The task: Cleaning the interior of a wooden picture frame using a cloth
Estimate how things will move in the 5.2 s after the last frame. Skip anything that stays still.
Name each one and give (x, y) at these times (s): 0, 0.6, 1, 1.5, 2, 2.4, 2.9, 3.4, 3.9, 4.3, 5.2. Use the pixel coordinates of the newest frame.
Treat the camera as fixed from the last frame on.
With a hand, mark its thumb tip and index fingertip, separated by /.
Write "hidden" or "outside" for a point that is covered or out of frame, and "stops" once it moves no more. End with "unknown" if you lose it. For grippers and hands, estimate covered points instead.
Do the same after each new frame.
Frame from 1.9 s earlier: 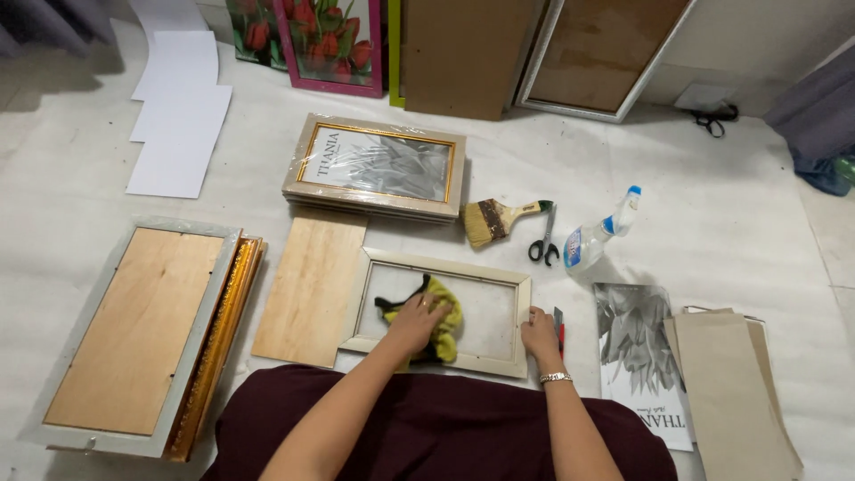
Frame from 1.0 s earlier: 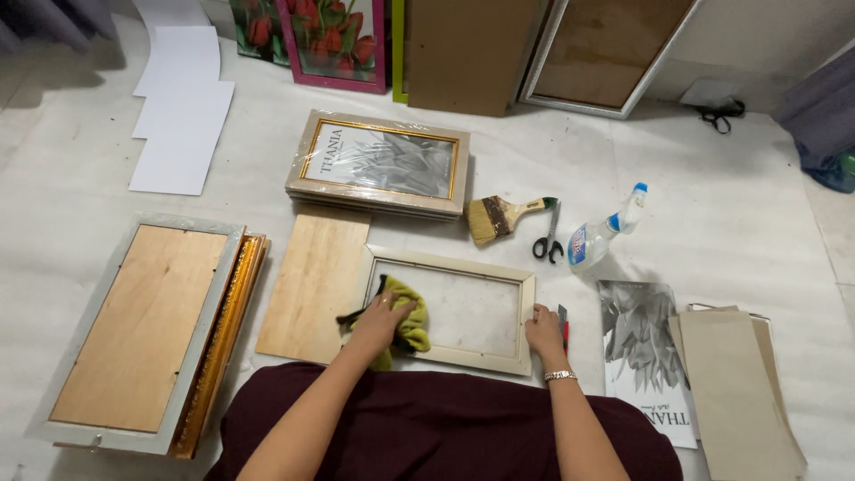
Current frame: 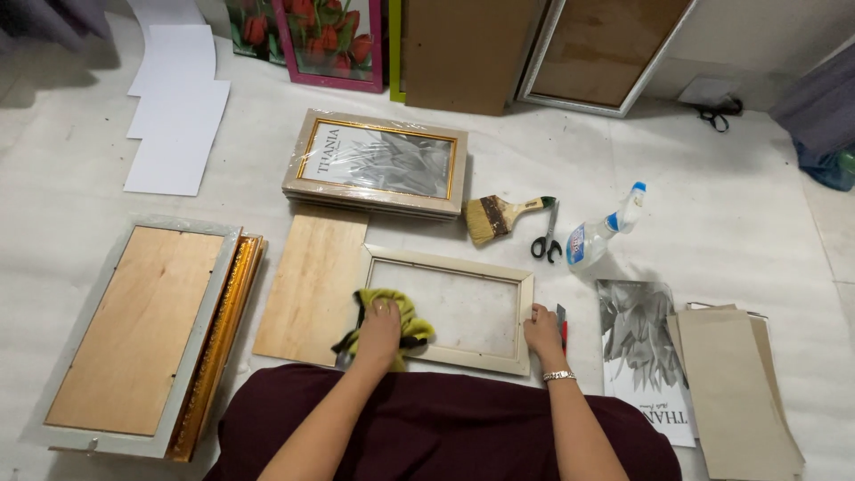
yellow cloth with black trim: (386, 327) (395, 308) (398, 301) (390, 336) (397, 297) (420, 328) (429, 303) (456, 334) (469, 308) (472, 332) (490, 336)
left hand: (390, 317)/(387, 301) (396, 288)/(388, 272) (392, 281)/(384, 269) (383, 328)/(385, 316) (403, 279)/(405, 262) (429, 330)/(438, 314) (441, 289)/(449, 278) (461, 339)/(476, 325) (482, 311)/(482, 297) (482, 358)/(485, 327) (495, 341)/(501, 335)

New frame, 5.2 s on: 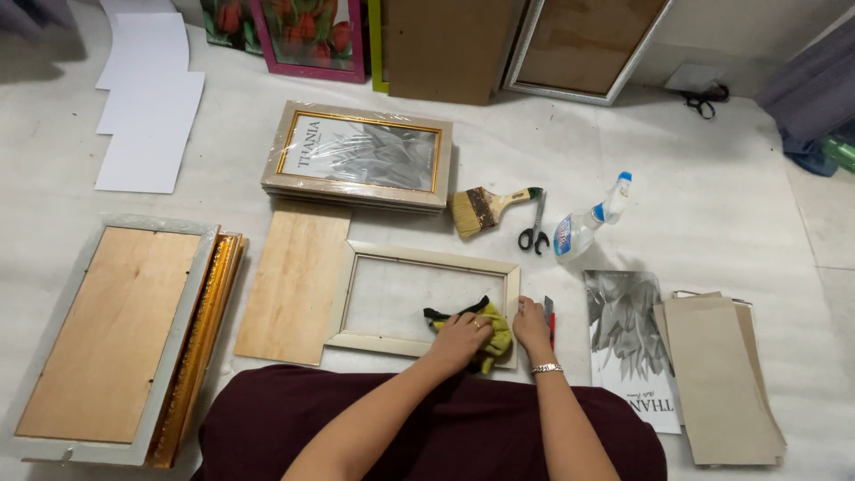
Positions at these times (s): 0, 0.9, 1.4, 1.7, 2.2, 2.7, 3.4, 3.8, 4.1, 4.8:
yellow cloth with black trim: (477, 331) (365, 298) (480, 305) (424, 310) (407, 315) (450, 321) (412, 314) (471, 311) (367, 307) (474, 302)
left hand: (483, 336)/(488, 330) (372, 288)/(370, 271) (487, 306)/(491, 290) (431, 305)/(434, 289) (415, 310)/(417, 300) (465, 316)/(470, 319) (427, 311)/(438, 306) (483, 316)/(492, 310) (380, 297)/(389, 283) (485, 301)/(494, 291)

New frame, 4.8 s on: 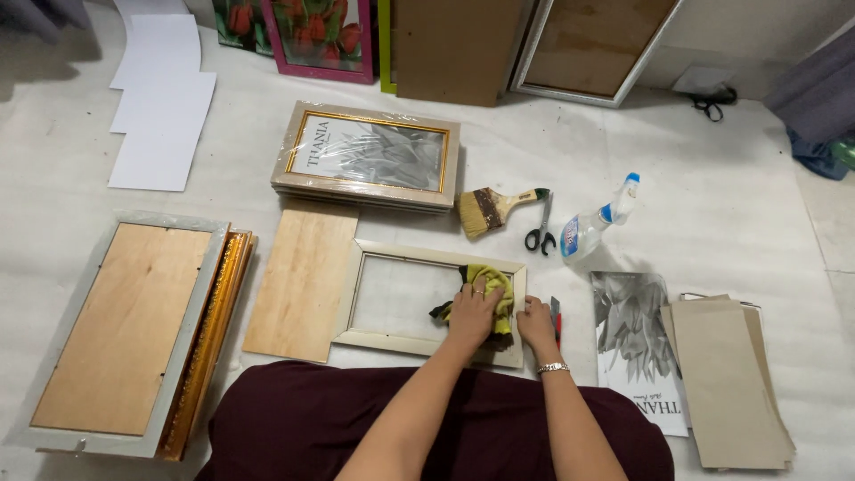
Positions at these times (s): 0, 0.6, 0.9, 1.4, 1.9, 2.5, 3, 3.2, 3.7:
yellow cloth with black trim: (480, 302) (378, 294) (381, 295) (480, 298) (483, 308) (389, 311) (477, 319) (425, 315) (385, 314)
left hand: (491, 301)/(500, 291) (390, 285)/(385, 269) (400, 287)/(388, 268) (497, 301)/(494, 284) (494, 314)/(500, 306) (397, 299)/(400, 289) (490, 317)/(494, 313) (435, 307)/(448, 301) (399, 304)/(409, 297)

